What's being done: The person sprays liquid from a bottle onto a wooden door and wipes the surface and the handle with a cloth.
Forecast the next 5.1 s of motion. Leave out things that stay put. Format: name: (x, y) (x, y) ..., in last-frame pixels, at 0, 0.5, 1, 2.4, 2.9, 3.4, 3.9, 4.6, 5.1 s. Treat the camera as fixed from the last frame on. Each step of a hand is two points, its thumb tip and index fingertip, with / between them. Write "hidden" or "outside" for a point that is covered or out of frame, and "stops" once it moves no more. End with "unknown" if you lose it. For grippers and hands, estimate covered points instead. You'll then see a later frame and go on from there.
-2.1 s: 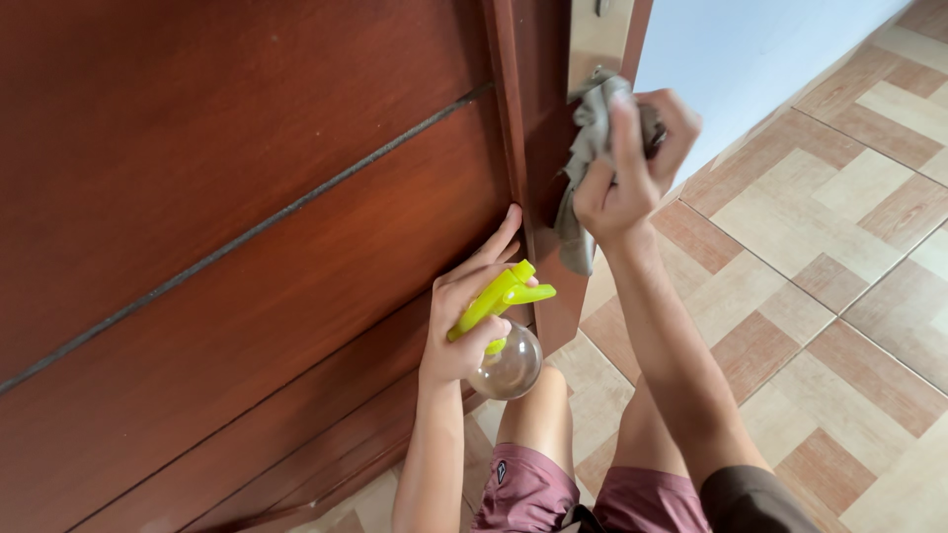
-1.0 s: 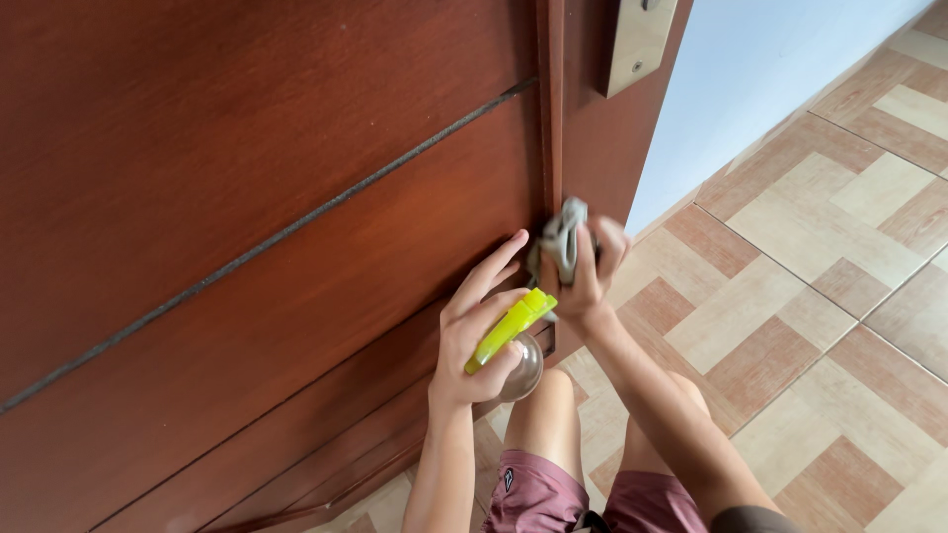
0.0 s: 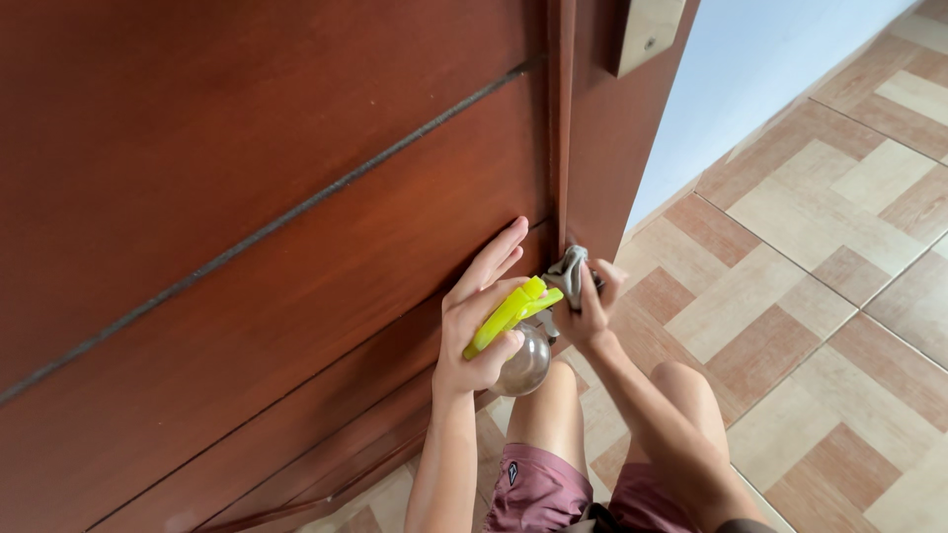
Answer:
clear spray bottle with yellow-green trigger: (515, 338) (479, 340) (438, 359) (417, 387) (417, 388) (408, 387) (405, 403) (397, 403) (395, 390)
gray cloth: (567, 277) (528, 179) (491, 234) (514, 299) (516, 333) (489, 281) (511, 349) (480, 312) (471, 255)
left hand: (511, 335)/(533, 286) (477, 339)/(494, 298) (439, 359)/(461, 322) (416, 386)/(442, 359) (418, 389)/(441, 361) (404, 391)/(431, 359) (406, 403)/(432, 374) (391, 401)/(421, 369) (391, 392)/(419, 362)
right hand: (557, 280)/(580, 259) (510, 190)/(555, 152) (478, 241)/(504, 217) (505, 297)/(524, 285) (532, 327)/(524, 319) (473, 287)/(502, 272) (521, 342)/(524, 338) (462, 315)/(492, 297) (456, 270)/(485, 244)

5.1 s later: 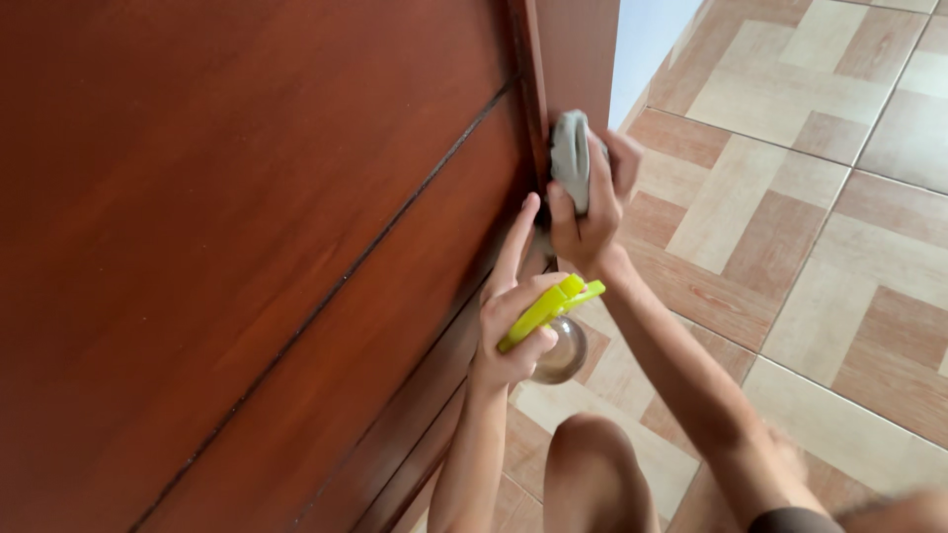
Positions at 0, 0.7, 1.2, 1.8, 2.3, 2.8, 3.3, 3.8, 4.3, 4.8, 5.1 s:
clear spray bottle with yellow-green trigger: (551, 329) (666, 210) (716, 140) (738, 121) (729, 119) (718, 133) (708, 142) (706, 143) (712, 142) (709, 163) (723, 171)
gray cloth: (570, 160) (619, 40) (669, 11) outside outside (656, 97) (646, 109) (651, 104) (656, 88) (658, 95) (682, 96)
left hand: (547, 333)/(567, 289) (660, 215)/(664, 160) (714, 143)/(693, 103) (740, 119)/(708, 83) (730, 113)/(702, 80) (723, 131)/(695, 99) (710, 137)/(680, 111) (702, 132)/(682, 103) (712, 125)/(690, 104) (710, 146)/(691, 121) (731, 158)/(711, 130)
right hand: (554, 184)/(585, 139) (593, 55)/(610, 10) outside outside outside (646, 106)/(646, 78) (637, 118)/(626, 97) (645, 108)/(629, 102) (656, 86)/(629, 86) (657, 93)/(635, 102) (681, 100)/(661, 104)

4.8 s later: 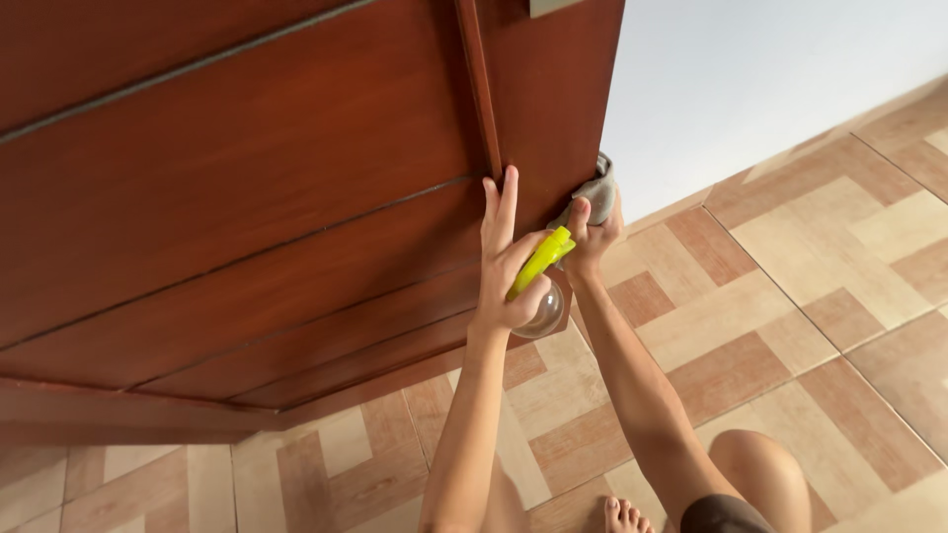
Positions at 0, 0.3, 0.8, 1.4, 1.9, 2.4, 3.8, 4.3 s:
clear spray bottle with yellow-green trigger: (539, 284) (545, 298) (574, 309) (616, 320) (623, 345) (667, 389) outside outside
gray cloth: (594, 197) (607, 211) (607, 200) (598, 214) (600, 241) (609, 282) (554, 499) (530, 437)
reddish-brown wooden door: (311, 178) (311, 178) (339, 200) (353, 223) (377, 253) (416, 274) (385, 423) (378, 474)
left hand: (545, 271)/(557, 240) (552, 293)/(566, 258) (577, 300)/(584, 263) (607, 316)/(603, 276) (620, 332)/(607, 307) (666, 380)/(644, 332) outside outside
right hand: (581, 196)/(583, 189) (591, 215)/(598, 205) (595, 199)/(597, 180) (565, 226)/(589, 178) (571, 254)/(593, 211) (578, 296)/(602, 250) outside/(547, 462) (511, 491)/(513, 449)

